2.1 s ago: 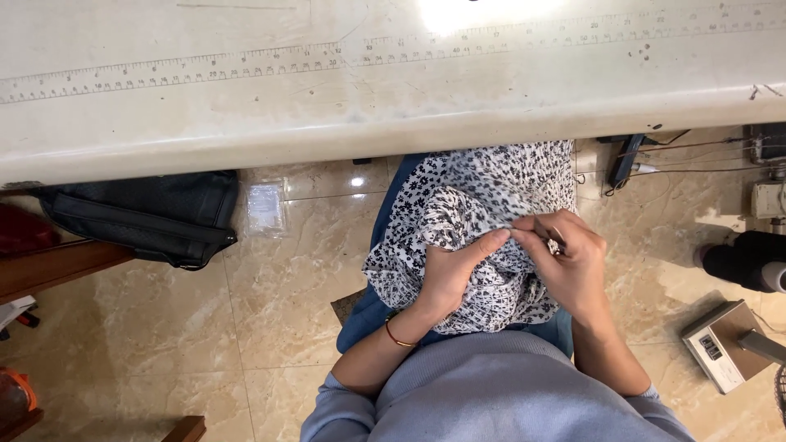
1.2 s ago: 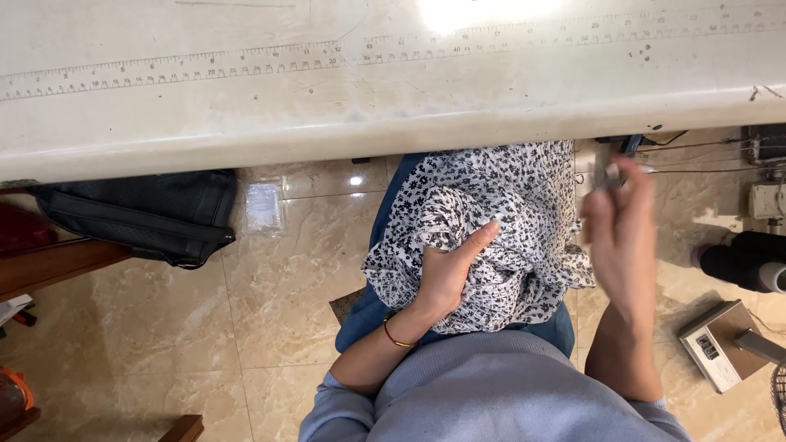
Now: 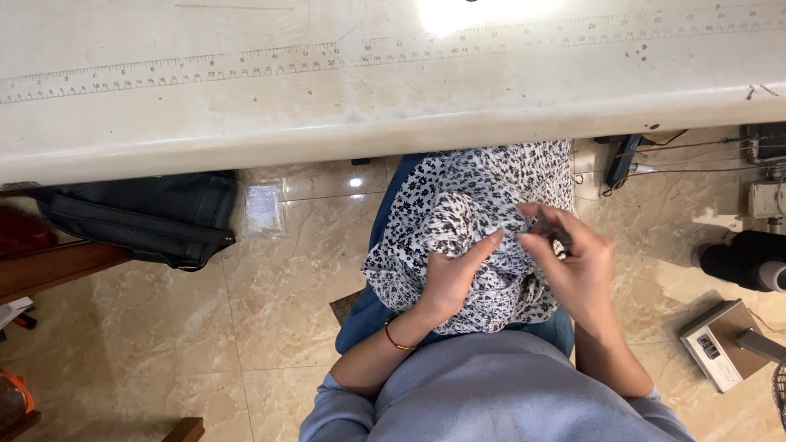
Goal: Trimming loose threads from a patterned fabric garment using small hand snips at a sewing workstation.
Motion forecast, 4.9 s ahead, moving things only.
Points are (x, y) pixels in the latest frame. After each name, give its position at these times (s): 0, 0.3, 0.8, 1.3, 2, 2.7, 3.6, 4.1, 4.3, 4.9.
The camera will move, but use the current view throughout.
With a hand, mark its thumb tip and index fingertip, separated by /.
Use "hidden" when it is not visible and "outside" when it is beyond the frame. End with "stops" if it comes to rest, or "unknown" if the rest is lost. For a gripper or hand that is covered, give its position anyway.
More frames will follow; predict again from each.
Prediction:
small thread snips: (553, 235) (606, 203) (548, 229) (657, 179) (553, 231) (514, 328) (557, 238) (553, 230) (549, 233) (559, 211)
left hand: (496, 240)/(477, 280) (500, 238)/(480, 281) (488, 234)/(493, 236) (479, 229)/(482, 233) (506, 228)/(491, 253) (484, 219)/(491, 225) (491, 209)/(446, 234) (494, 209)/(462, 228) (498, 217)/(472, 220) (499, 213)/(485, 224)
right hand: (521, 231)/(524, 210) (573, 184)/(572, 203) (513, 227)/(518, 203) (639, 168)/(649, 152) (511, 216)/(520, 218) (493, 341)/(483, 319) (514, 214)/(515, 214) (506, 221)/(513, 207) (507, 219)/(508, 218) (523, 204)/(529, 212)

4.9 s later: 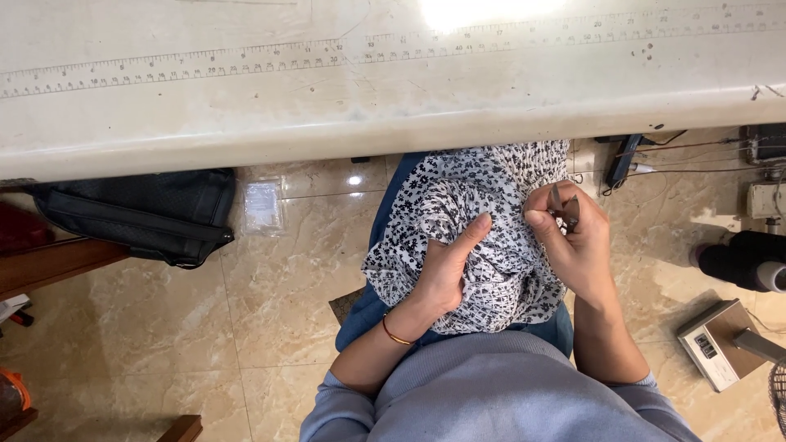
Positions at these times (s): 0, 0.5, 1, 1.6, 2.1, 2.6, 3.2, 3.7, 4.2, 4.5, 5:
small thread snips: (564, 211) (558, 219) (586, 223) (556, 222) (564, 223) (569, 216) (530, 230) (522, 227) stops
left hand: (503, 213)/(488, 224) (497, 213)/(484, 235) (480, 217)/(487, 218) (500, 208)/(486, 235) (500, 207)/(477, 237) (496, 207)/(480, 229) (497, 203)/(485, 224) (499, 207)/(489, 226) (490, 214)/(488, 220) (487, 214)/(490, 218) (497, 204)/(478, 220)
right hand: (527, 204)/(533, 212) (527, 217)/(528, 222) (555, 206)/(550, 206) (522, 202)/(529, 207) (535, 204)/(537, 212) (543, 200)/(544, 203) (513, 242)/(529, 218) (508, 239)/(519, 222) stops

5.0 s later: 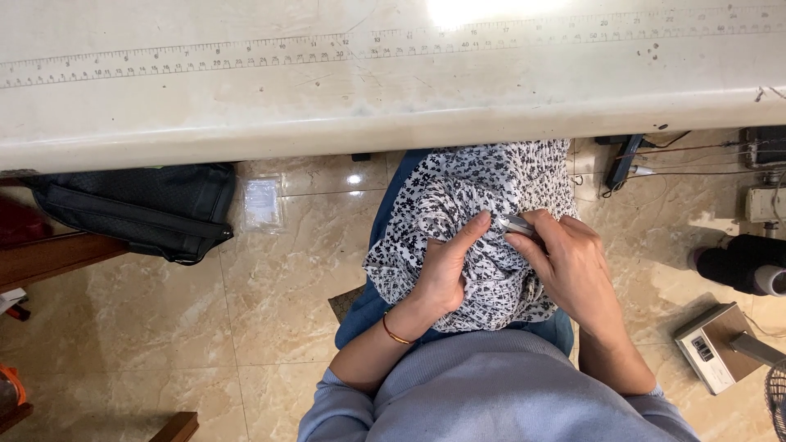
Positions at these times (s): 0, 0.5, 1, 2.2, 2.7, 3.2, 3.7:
small thread snips: (522, 226) (525, 225) (559, 223) (610, 215) (535, 221) (533, 223) (527, 228)
left hand: (500, 202)/(480, 219) (495, 212)/(493, 221) (493, 206)/(484, 227) (493, 201)/(471, 224) (481, 195)/(461, 219) (484, 194)/(469, 217) (489, 199)/(470, 221)
right hand: (509, 238)/(521, 226) (519, 234)/(522, 231) (521, 210)/(526, 199) (622, 207)/(589, 213) (520, 230)/(527, 213) (518, 231)/(526, 217) (514, 232)/(520, 218)

